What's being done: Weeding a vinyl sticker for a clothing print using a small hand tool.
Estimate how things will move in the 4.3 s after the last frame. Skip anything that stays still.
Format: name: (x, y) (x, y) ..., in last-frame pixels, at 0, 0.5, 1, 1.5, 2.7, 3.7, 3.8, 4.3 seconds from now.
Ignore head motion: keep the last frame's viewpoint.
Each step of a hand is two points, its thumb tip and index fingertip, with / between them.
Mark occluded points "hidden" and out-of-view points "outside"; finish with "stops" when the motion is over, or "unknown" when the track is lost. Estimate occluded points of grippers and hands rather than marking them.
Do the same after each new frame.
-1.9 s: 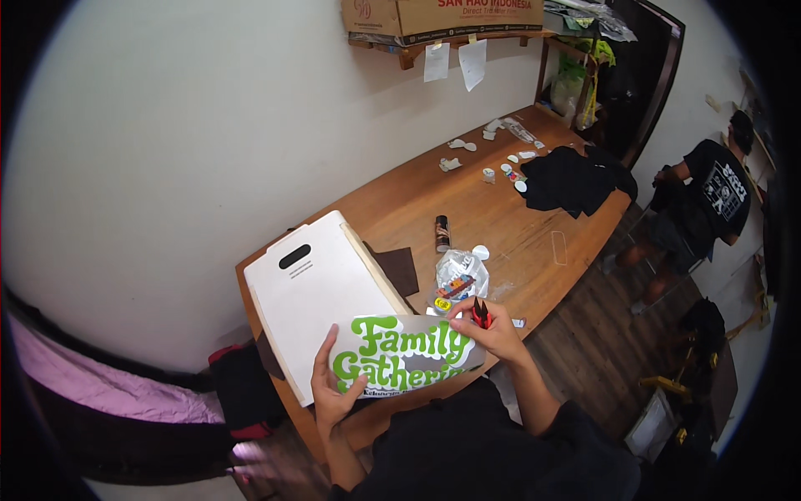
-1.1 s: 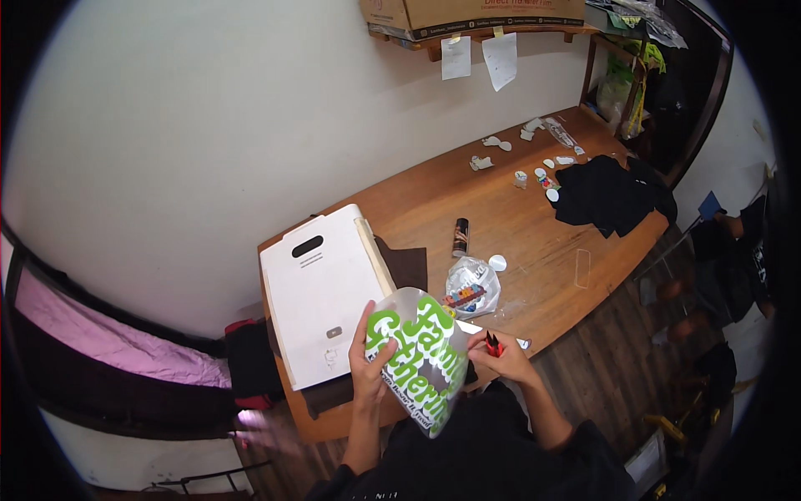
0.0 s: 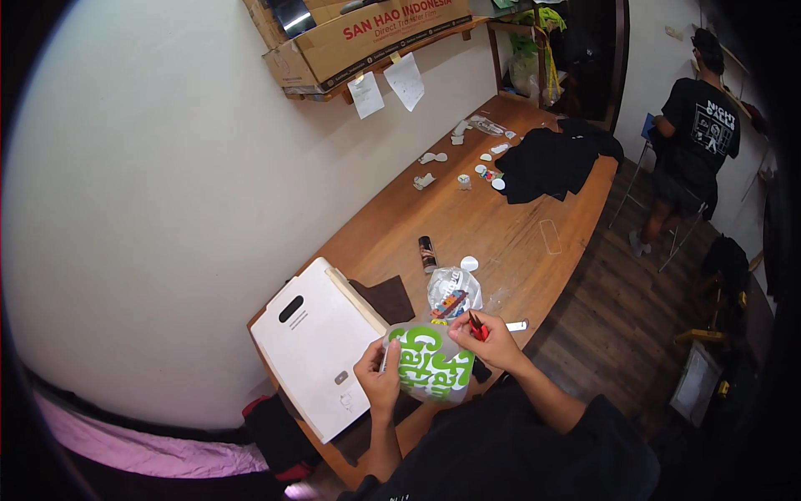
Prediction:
transfer film with green lettering: (428, 363) (423, 376) (419, 374) (415, 371) (415, 375) (414, 375) (414, 374) hidden
red-handled thread snips: (478, 328) (484, 333) (494, 322) (481, 332) (471, 341) stops
left hand: (390, 342)/(389, 335) (397, 382)/(385, 346) unknown
right hand: (446, 337)/(448, 334) (451, 339)/(452, 333) (467, 326)/(460, 316) (466, 335)/(458, 315) (451, 348)/(450, 329) (453, 345)/(451, 328) (454, 344)/(452, 327) (456, 352)/(450, 330)

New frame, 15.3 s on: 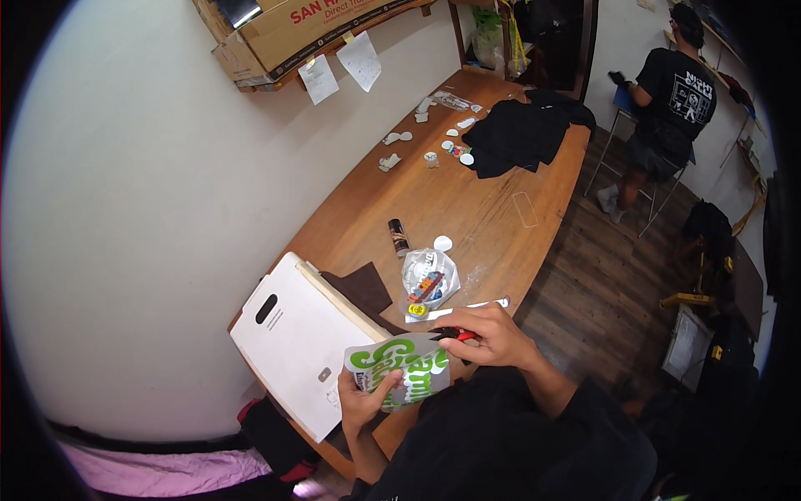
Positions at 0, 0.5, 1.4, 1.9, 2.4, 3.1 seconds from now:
transfer film with green lettering: (399, 369) (399, 371) (399, 371) (398, 370) (402, 364) (412, 336)
red-handled thread snips: (456, 334) (455, 335) (454, 333) (457, 333) (465, 315) (463, 310)
left hand: (393, 368)/(377, 352) (392, 369)/(376, 353) (392, 367)/(375, 349) (391, 369)/(374, 350) (393, 366)/(374, 347) (404, 341)/(388, 331)
right hand: (441, 341)/(435, 324) (439, 342)/(434, 326) (439, 341)/(434, 324) (438, 340)/(434, 326) (444, 331)/(440, 306) (442, 338)/(430, 316)

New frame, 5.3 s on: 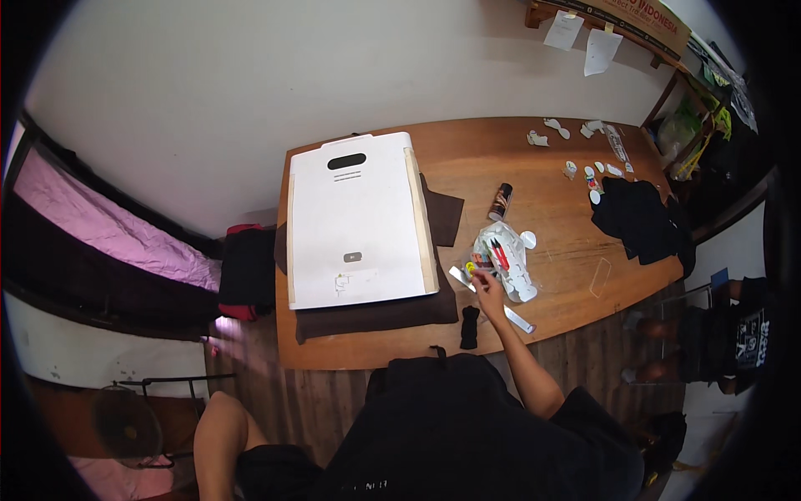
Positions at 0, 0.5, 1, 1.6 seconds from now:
right hand: (469, 274)/(467, 267) (452, 310)/(449, 307) (446, 310)/(442, 307) (396, 297)/(398, 288)

